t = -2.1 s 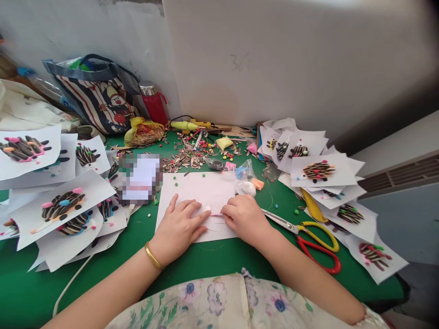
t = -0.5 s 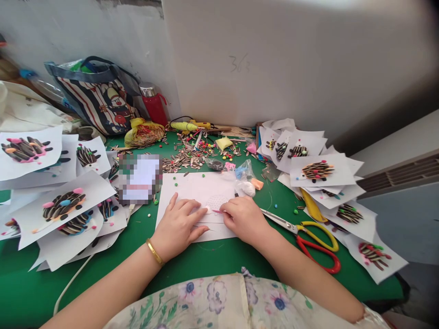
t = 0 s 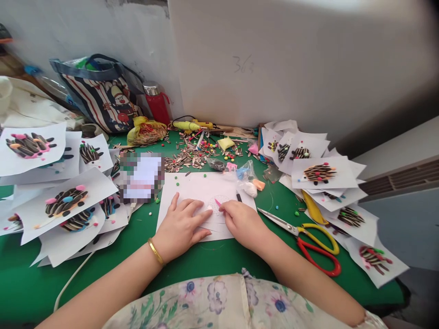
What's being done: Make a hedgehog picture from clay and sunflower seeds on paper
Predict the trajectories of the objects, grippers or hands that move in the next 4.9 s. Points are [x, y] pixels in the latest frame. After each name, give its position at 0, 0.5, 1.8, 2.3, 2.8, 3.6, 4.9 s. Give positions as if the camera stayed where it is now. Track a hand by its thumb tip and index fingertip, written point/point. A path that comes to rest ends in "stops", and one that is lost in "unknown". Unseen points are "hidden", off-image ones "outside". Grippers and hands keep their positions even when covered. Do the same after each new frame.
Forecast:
pink clay sculpting tool: [220, 207] [220, 224] [213, 215] [222, 228] [222, 220] [217, 223] [221, 223]
left hand: [208, 229]/[212, 212] [208, 228]/[210, 211] [210, 229]/[211, 210] [204, 223]/[204, 211] [201, 223]/[202, 214] [197, 213]/[201, 214] [197, 215]/[205, 213]
right hand: [228, 213]/[220, 211] [220, 225]/[215, 223] [220, 226]/[214, 228] [221, 226]/[216, 228] [221, 221]/[216, 218] [214, 223]/[209, 224] [216, 219]/[213, 223]

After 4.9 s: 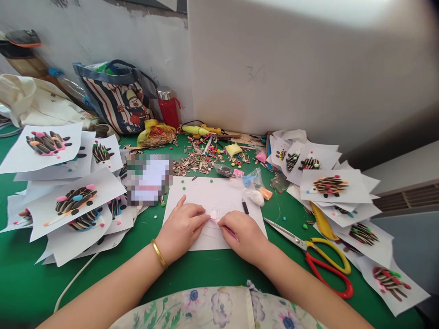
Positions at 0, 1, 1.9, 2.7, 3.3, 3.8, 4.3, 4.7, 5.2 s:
pink clay sculpting tool: [228, 231] [230, 228] [230, 224] [231, 221] [229, 215] [224, 213] [226, 214] [232, 217] [227, 226]
left hand: [203, 222]/[211, 219] [205, 225]/[212, 216] [207, 228]/[214, 215] [209, 229]/[214, 212] [210, 230]/[216, 215] [210, 230]/[216, 215] [211, 230]/[216, 215] [211, 230]/[213, 213] [206, 225]/[208, 216]
right hand: [223, 226]/[220, 230] [226, 225]/[222, 228] [227, 223]/[224, 224] [229, 220]/[225, 221] [226, 212]/[220, 213] [227, 212]/[222, 214] [226, 213]/[221, 214] [229, 215]/[224, 215] [222, 225]/[218, 228]

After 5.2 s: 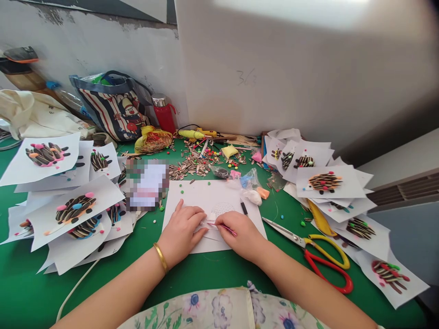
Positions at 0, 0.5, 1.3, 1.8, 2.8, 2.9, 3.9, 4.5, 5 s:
left hand: [205, 227]/[207, 218] [204, 227]/[207, 219] [204, 228]/[212, 219] [208, 233]/[214, 217] [202, 221]/[201, 222] [201, 218]/[198, 220] [204, 213]/[200, 215] [211, 201]/[209, 196] [213, 205]/[213, 201]
right hand: [220, 226]/[216, 230] [219, 225]/[215, 228] [225, 226]/[222, 229] [227, 227]/[223, 229] [227, 228]/[222, 230] [227, 228]/[223, 230] [243, 204]/[236, 201] [262, 195]/[262, 191] [252, 200]/[252, 194]

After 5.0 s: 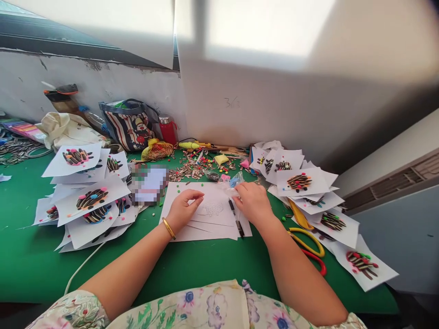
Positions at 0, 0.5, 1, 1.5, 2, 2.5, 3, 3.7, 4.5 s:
bag of white clay: [233, 193] [216, 198] [211, 202] [205, 212] [250, 203] stops
bag of blue clay: [235, 181] [235, 181] [235, 181] [235, 181] [235, 181] [217, 181] [204, 198] [219, 193] hidden
left hand: [203, 197]/[203, 196] [206, 196]/[206, 195] [206, 204]/[209, 199] [198, 211]/[202, 200] [198, 199]/[202, 192] [195, 199]/[198, 192] [197, 199]/[201, 192] [197, 201]/[200, 193] [197, 204]/[201, 198]
right hand: [236, 195]/[237, 191] [222, 203]/[220, 196] [216, 205]/[213, 199] [209, 211]/[204, 211] [252, 189]/[250, 184] [225, 184]/[224, 186] [204, 208]/[204, 189] [221, 197]/[219, 190] [208, 179]/[208, 174]

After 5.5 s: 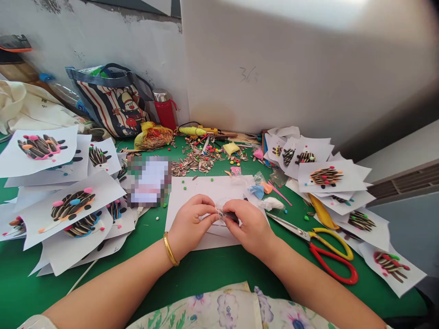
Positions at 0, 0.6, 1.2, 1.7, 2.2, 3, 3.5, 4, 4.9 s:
bag of black clay: [228, 216] [236, 211] [240, 210] [234, 214] stops
left hand: [218, 213]/[219, 216] [213, 208]/[216, 209] [209, 200]/[211, 201] [213, 203]/[209, 198] [207, 197]/[210, 199] [208, 198]/[207, 202] [205, 195]/[204, 203] [209, 205]/[212, 203] [211, 212]/[214, 214]
right hand: [227, 217]/[223, 214] [234, 213]/[231, 210] [239, 210]/[236, 206] [234, 215]/[230, 210] stops

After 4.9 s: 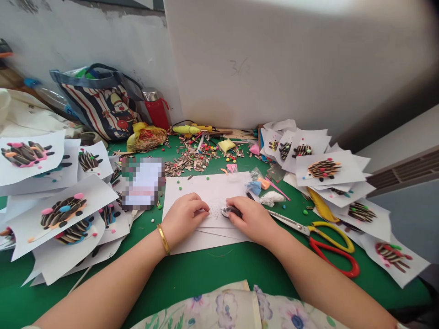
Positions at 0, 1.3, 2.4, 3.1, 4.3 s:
bag of blue clay: [254, 186] [254, 186] [253, 178] [220, 209] [225, 215]
bag of black clay: [230, 211] [230, 212] [241, 194] stops
left hand: [207, 212]/[210, 213] [207, 209]/[209, 213] [202, 199]/[205, 200] [207, 209]/[212, 207] [214, 218]/[217, 217]
right hand: [230, 213]/[226, 207] [230, 213]/[225, 208] [255, 182]/[253, 177] [226, 214]/[219, 203] [225, 218]/[223, 215]

